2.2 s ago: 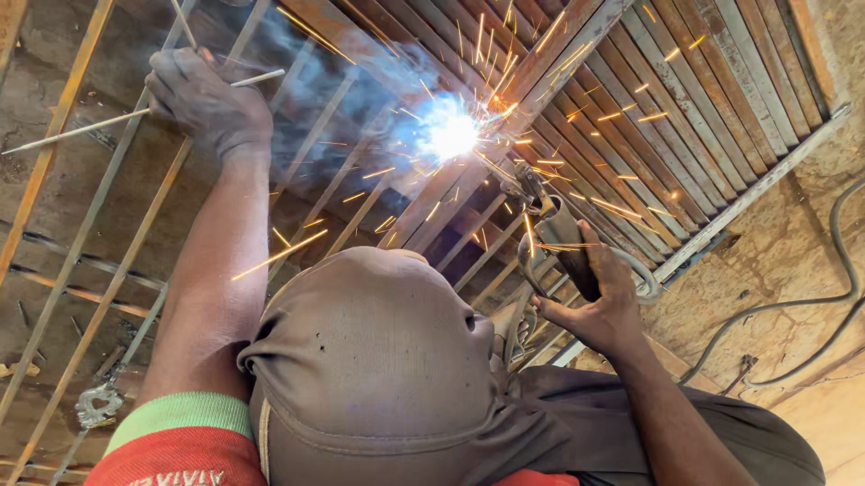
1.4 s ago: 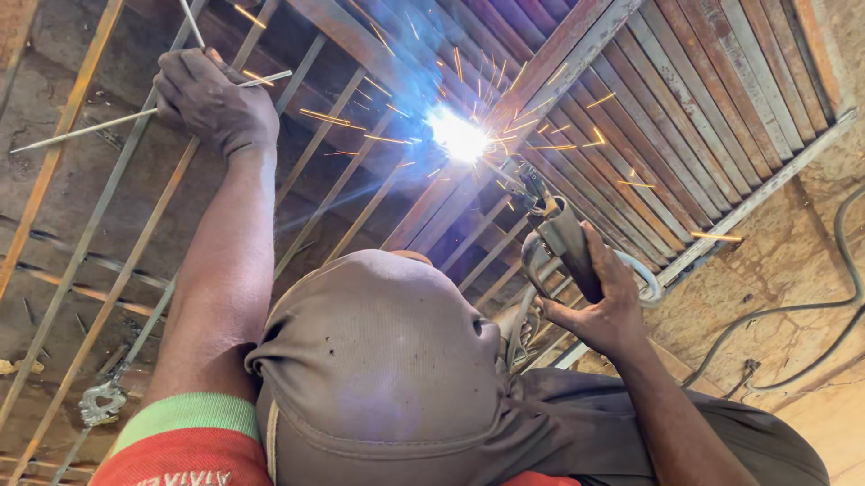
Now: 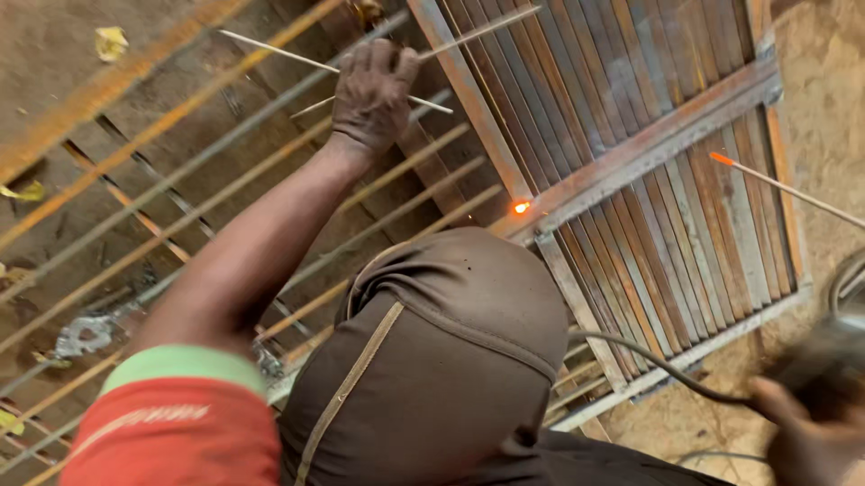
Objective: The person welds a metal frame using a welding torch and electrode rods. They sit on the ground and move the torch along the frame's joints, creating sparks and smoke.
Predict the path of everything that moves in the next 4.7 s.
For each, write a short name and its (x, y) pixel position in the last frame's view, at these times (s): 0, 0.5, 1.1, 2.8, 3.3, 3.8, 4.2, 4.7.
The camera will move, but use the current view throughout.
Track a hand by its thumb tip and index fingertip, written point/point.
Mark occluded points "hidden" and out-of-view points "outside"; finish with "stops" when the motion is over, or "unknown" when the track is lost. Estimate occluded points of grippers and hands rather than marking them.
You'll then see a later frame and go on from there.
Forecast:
welding electrode holder: (818, 364) hidden hidden outside outside outside outside outside
bunch of electrode rods: (372, 78) (250, 30) outside hidden hidden outside outside outside
right hand: (721, 367)/(852, 339) (752, 417)/(844, 413) (796, 384)/(860, 400) outside outside outside outside outside

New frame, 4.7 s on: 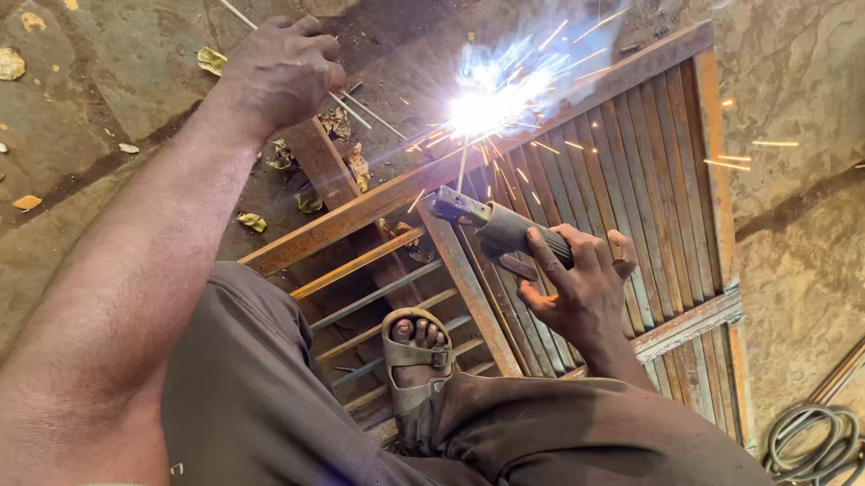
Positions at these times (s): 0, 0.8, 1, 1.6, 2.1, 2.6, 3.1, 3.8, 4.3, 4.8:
right hand: (526, 283)/(530, 234) (523, 282)/(528, 229) (522, 282)/(526, 229) (521, 284)/(525, 229) (520, 284)/(524, 229) (520, 282)/(523, 227) (520, 280)/(526, 222) (518, 279)/(520, 224) (518, 276)/(526, 218) (521, 273)/(533, 213)

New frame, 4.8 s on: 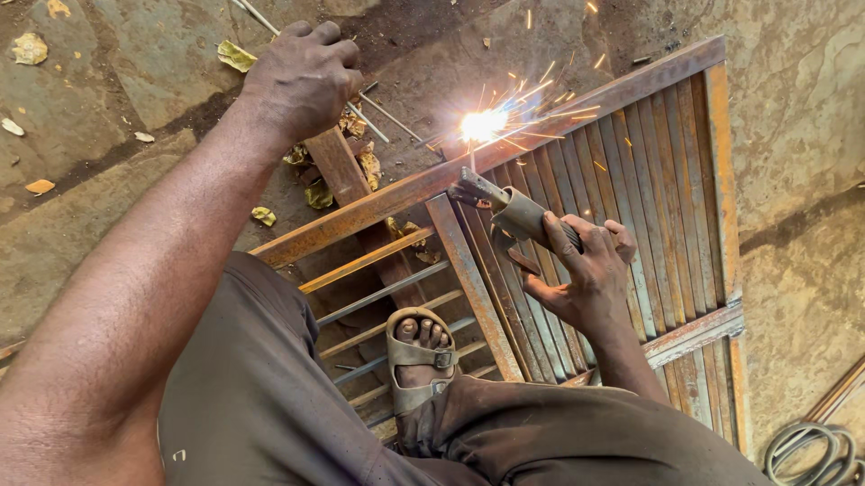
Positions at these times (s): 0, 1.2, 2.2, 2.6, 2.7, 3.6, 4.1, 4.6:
welding electrode holder: (523, 217) (541, 192) (549, 182) (548, 183) (547, 181) (549, 177) stops
right hand: (531, 276)/(547, 217) (526, 271)/(572, 193) (526, 268)/(580, 204) (527, 267)/(578, 202) (526, 268)/(580, 203) (529, 265)/(581, 197) (526, 264)/(577, 193) (530, 261)/(580, 189)

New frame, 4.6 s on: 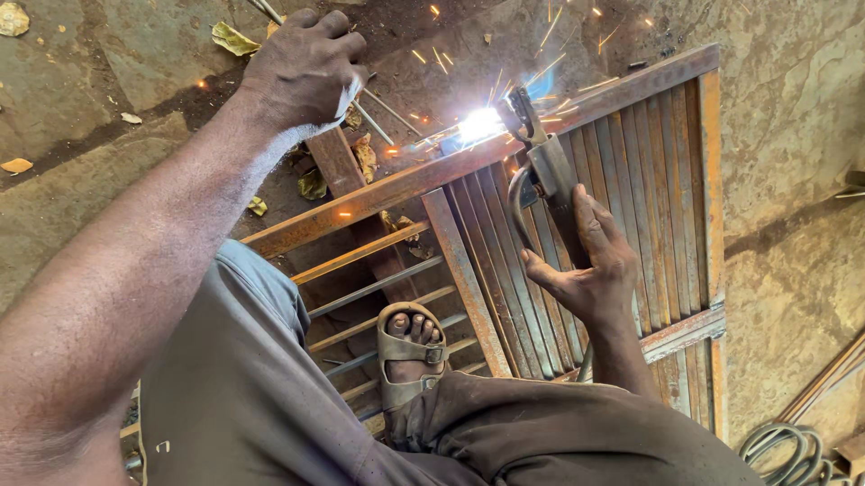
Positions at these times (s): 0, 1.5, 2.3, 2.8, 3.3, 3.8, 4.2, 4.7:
welding electrode holder: (550, 169) (549, 163) (548, 164) (544, 162) (561, 156) (678, 206) (698, 200) (584, 146)
bunch of electrode rods: (319, 68) (324, 70) (326, 71) (326, 71) (324, 56) (43, 123) (61, 271) (95, 245)
left hand: (355, 86)/(353, 83) (361, 85)/(357, 82) (360, 84)/(355, 78) (361, 87)/(355, 81) (356, 63)/(354, 57) (111, 118)/(102, 122) (105, 225)/(96, 239) (105, 233)/(103, 229)
right hand: (528, 257)/(581, 187) (528, 252)/(578, 178) (527, 253)/(577, 179) (522, 250)/(572, 175) (556, 250)/(611, 170) (738, 271)/(657, 218) (727, 273)/(684, 204) (565, 236)/(615, 147)

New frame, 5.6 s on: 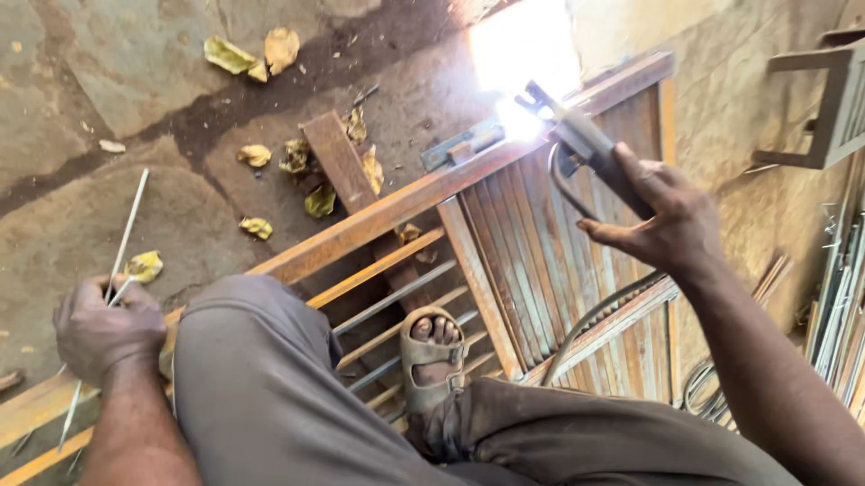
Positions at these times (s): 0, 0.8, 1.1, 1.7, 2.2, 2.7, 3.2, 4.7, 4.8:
right hand: (585, 235)/(623, 145) (588, 226)/(623, 134) (588, 225)/(620, 133) (587, 229)/(615, 138) (585, 236)/(605, 143) (585, 231)/(607, 140) (587, 224)/(612, 134) (586, 213)/(609, 125) (586, 214)/(609, 127)

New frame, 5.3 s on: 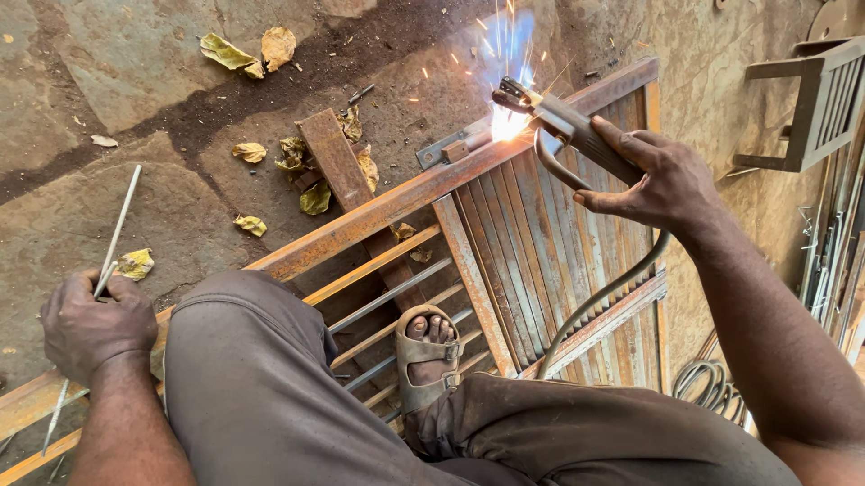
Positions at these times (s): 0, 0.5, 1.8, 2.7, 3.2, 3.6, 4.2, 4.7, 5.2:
welding electrode holder: (572, 127) (570, 129) (569, 130) (540, 157) (533, 155) (530, 152) stops
bunch of electrode rods: (96, 293) (97, 293) (98, 296) (115, 290) (106, 292) stops
left hand: (103, 273)/(102, 263) (102, 270)/(102, 265) (110, 271)/(105, 269) (129, 270)/(123, 263) (118, 273)/(115, 271) (113, 275)/(108, 268) stops
right hand: (581, 207)/(603, 122) (579, 208)/(600, 123) (581, 210)/(600, 126) (555, 227)/(562, 147) (554, 231)/(559, 146) (553, 234)/(560, 144) (550, 234)/(556, 144) (549, 234)/(554, 142) (548, 227)/(555, 140)

